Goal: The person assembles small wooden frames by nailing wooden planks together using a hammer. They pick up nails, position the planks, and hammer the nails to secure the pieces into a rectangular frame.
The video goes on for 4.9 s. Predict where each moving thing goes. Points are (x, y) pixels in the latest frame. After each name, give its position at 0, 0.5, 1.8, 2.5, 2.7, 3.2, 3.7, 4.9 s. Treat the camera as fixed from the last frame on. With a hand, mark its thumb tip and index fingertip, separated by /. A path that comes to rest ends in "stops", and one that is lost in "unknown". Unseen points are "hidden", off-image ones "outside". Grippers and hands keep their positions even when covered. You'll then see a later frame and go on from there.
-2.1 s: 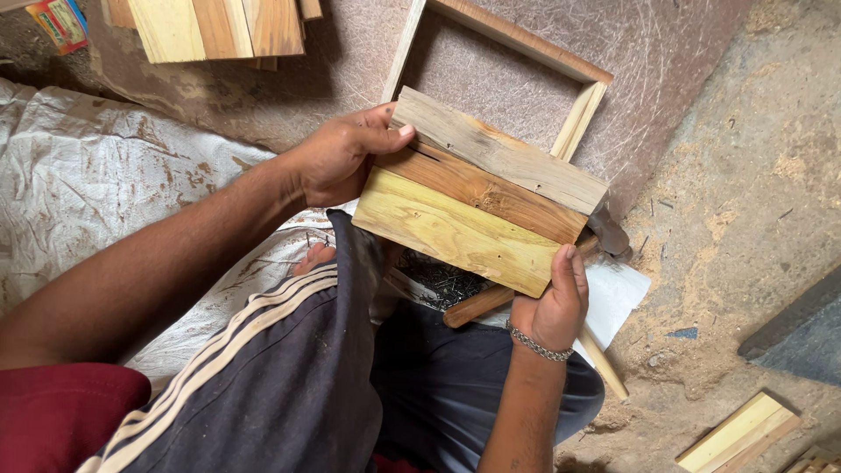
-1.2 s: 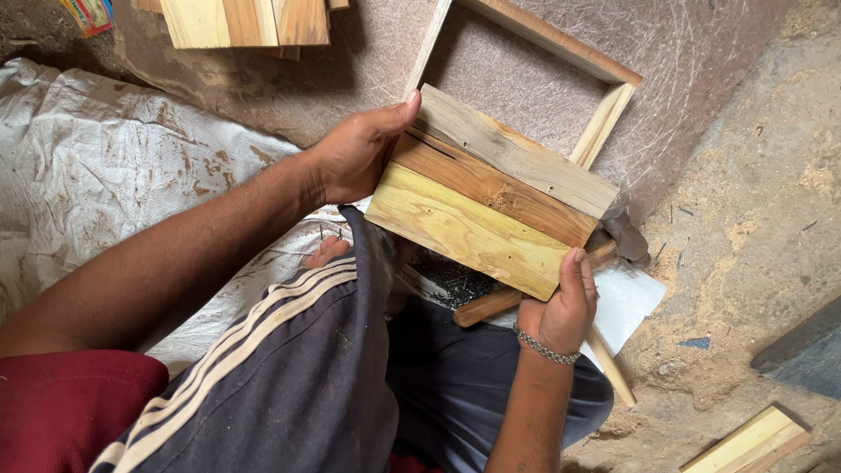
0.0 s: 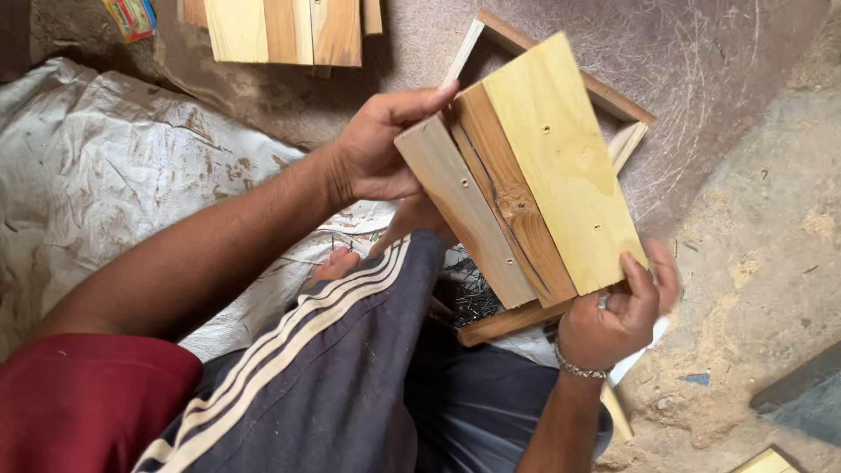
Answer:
three-plank wooden panel (yellow, brown, grey): (523, 184) (512, 190) (512, 175) (537, 129) (536, 130) (518, 139) (540, 222) (536, 218)
left hand: (443, 86)/(475, 112) (440, 162)/(481, 126) (442, 148)/(472, 126) (442, 108)/(427, 64) (455, 100)/(444, 64) (464, 61)/(470, 65) (416, 71)/(450, 37) (511, 150)/(548, 161)
right hand: (602, 261)/(626, 251) (590, 259)/(631, 244) (615, 250)/(641, 228) (580, 211)/(636, 187) (576, 202)/(634, 176) (597, 202)/(608, 185) (582, 325)/(594, 322) (544, 316)/(580, 281)

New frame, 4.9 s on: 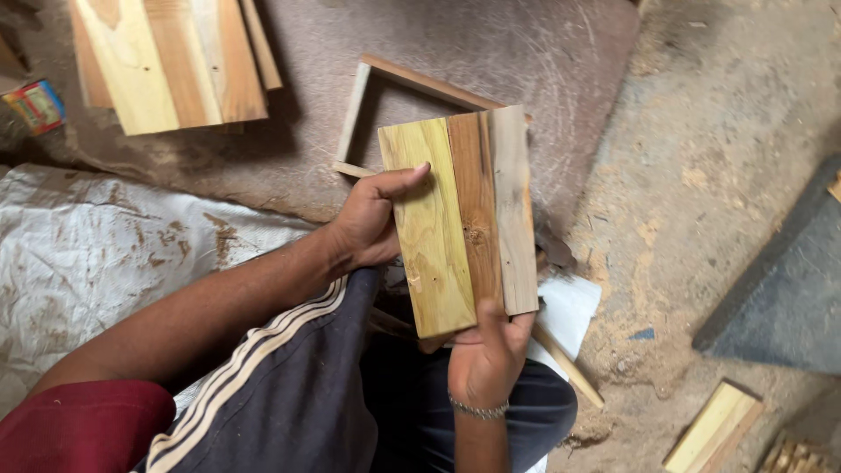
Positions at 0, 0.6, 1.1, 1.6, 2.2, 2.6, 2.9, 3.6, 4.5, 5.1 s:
three-plank wooden panel (yellow, brown, grey): (463, 221) (450, 265) (430, 243) (446, 216) (402, 97) (405, 100) (467, 106) (513, 328) (506, 323) (500, 274)
left hand: (424, 166)/(460, 169) (423, 195)/(436, 181) (423, 185)/(416, 181) (408, 201)/(429, 145) (320, 40)/(340, 53) (329, 54)/(346, 66) (400, 58)/(395, 60) (399, 318)/(444, 304) (380, 272)/(407, 252) (415, 242)/(372, 218)
right hand: (489, 306)/(516, 269) (482, 323)/(515, 297) (511, 293)/(506, 276) (512, 273)/(484, 275) (523, 291)/(498, 272) (521, 290)/(497, 275) (533, 289)/(489, 258) (556, 304)/(568, 261) (557, 320)/(570, 272) (571, 288)/(572, 235)

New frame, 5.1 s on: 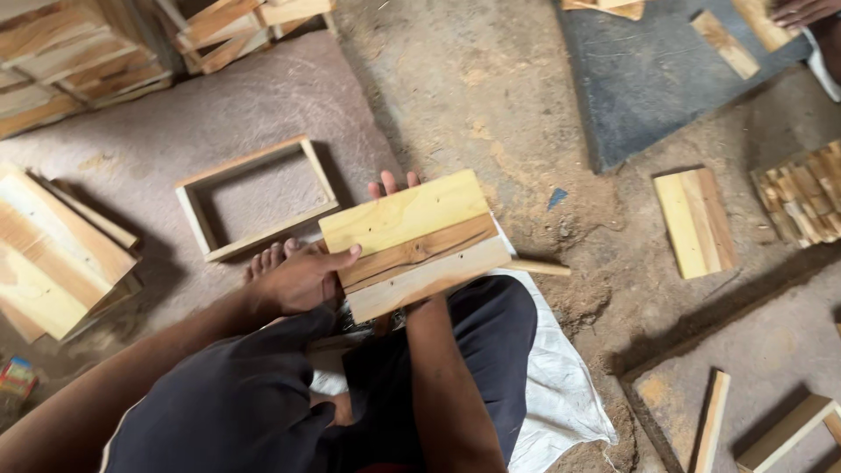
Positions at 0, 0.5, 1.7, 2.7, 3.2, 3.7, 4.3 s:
three-plank wooden panel (yellow, brown, grey): (414, 246) (367, 219) (315, 225) (289, 193) (282, 189) (285, 195) (284, 206)
left hand: (348, 277)/(311, 288) (331, 240)/(333, 245) (254, 239)/(267, 233) (221, 217)/(201, 205) (211, 209)/(191, 184) (219, 208)/(193, 194) (272, 206)/(231, 176)
right hand: (449, 210)/(414, 177) (420, 216)/(420, 209) (390, 219)/(404, 196) (350, 235)/(349, 173) (351, 228)/(353, 168) (353, 227)/(354, 178) (352, 232)/(360, 192)

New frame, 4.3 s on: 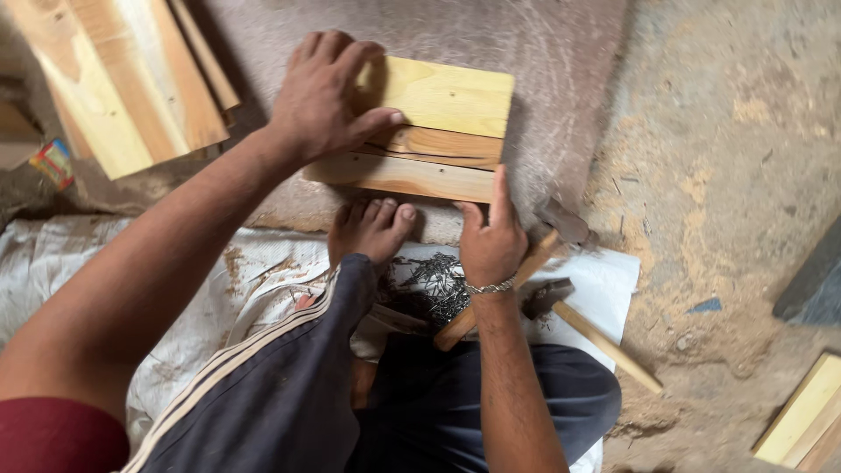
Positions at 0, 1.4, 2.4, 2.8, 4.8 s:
three-plank wooden panel (yellow, brown, grey): (414, 129) (382, 115) (388, 116) (407, 114) (376, 118)
left hand: (401, 123)/(374, 51) (407, 134)/(396, 62) (431, 126)/(422, 94) (447, 127)/(439, 85) (350, 64)/(320, 18)
right hand: (466, 201)/(507, 167) (427, 196)/(468, 173) (454, 179)/(475, 130) (464, 197)/(480, 130) (414, 196)/(458, 145)

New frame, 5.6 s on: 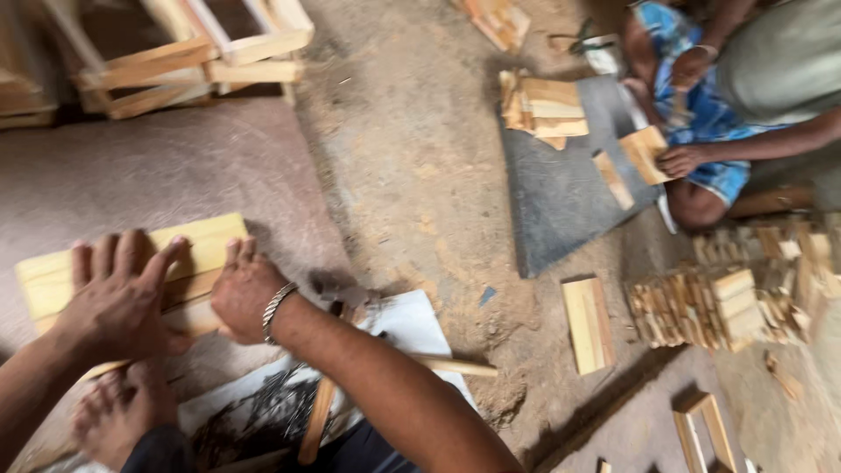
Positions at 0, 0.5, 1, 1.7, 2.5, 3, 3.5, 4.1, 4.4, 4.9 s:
three-plank wooden panel (yellow, brown, grey): (138, 294) (146, 293) (139, 293) (148, 284) (144, 295) (141, 295) (138, 294) (150, 293) (156, 291) (165, 286)
left hand: (183, 352)/(175, 243) (182, 352)/(179, 244) (181, 352)/(178, 244) (200, 323)/(186, 245) (202, 367)/(164, 251) (192, 373)/(155, 252) (184, 375)/(156, 250) (206, 353)/(168, 246) (210, 352)/(176, 245) (216, 343)/(188, 238)
right hand: (228, 324)/(241, 278) (241, 296)/(246, 276) (238, 298)/(240, 276) (242, 315)/(243, 290) (238, 334)/(264, 298) (240, 332)/(263, 305) (245, 330)/(259, 311) (221, 249)/(235, 208) (222, 246)/(233, 228) (258, 312)/(227, 261)

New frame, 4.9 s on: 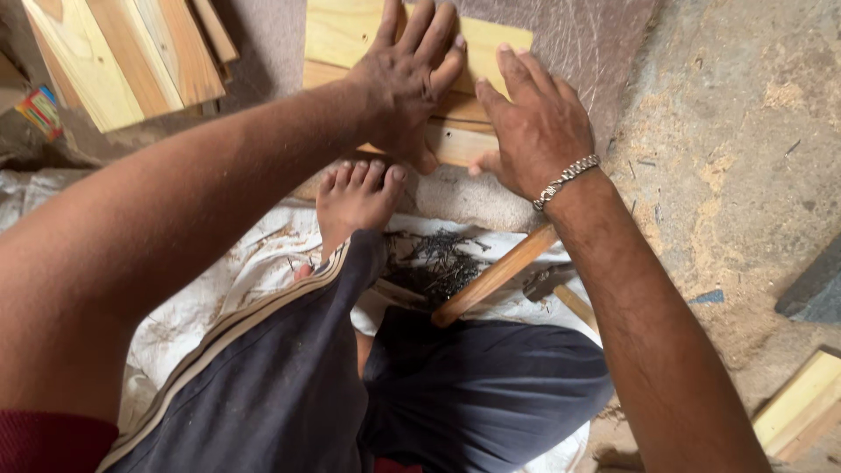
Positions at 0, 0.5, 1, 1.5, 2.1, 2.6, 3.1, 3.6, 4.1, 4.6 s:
hammer with brown wooden handle: (518, 258) (518, 258) (518, 258) (518, 258) (518, 258) (518, 258) (518, 258) (533, 264) (559, 104) (543, 80)
small dark nail: hidden hidden hidden (444, 256) (494, 36) (497, 22) (492, 18) (493, 23) stops
left hand: (422, 169)/(456, 36) (437, 213)/(437, 139) (431, 274)/(427, 266) (437, 271)/(440, 267) (487, 41)/(492, 36) (481, 38)/(499, 12) (475, 31)/(497, 5) (481, 27)/(496, 13) (489, 36)/outside (492, 33)/outside
right hand: (476, 164)/(481, 87) (479, 163)/(482, 87) (477, 163)/(485, 84) (476, 163)/(483, 87) (474, 169)/(483, 106) (508, 53)/(513, 24) (543, 133)/(574, 111) (504, 278)/(503, 256) (524, 192)/(576, 139) (520, 164)/(559, 114)

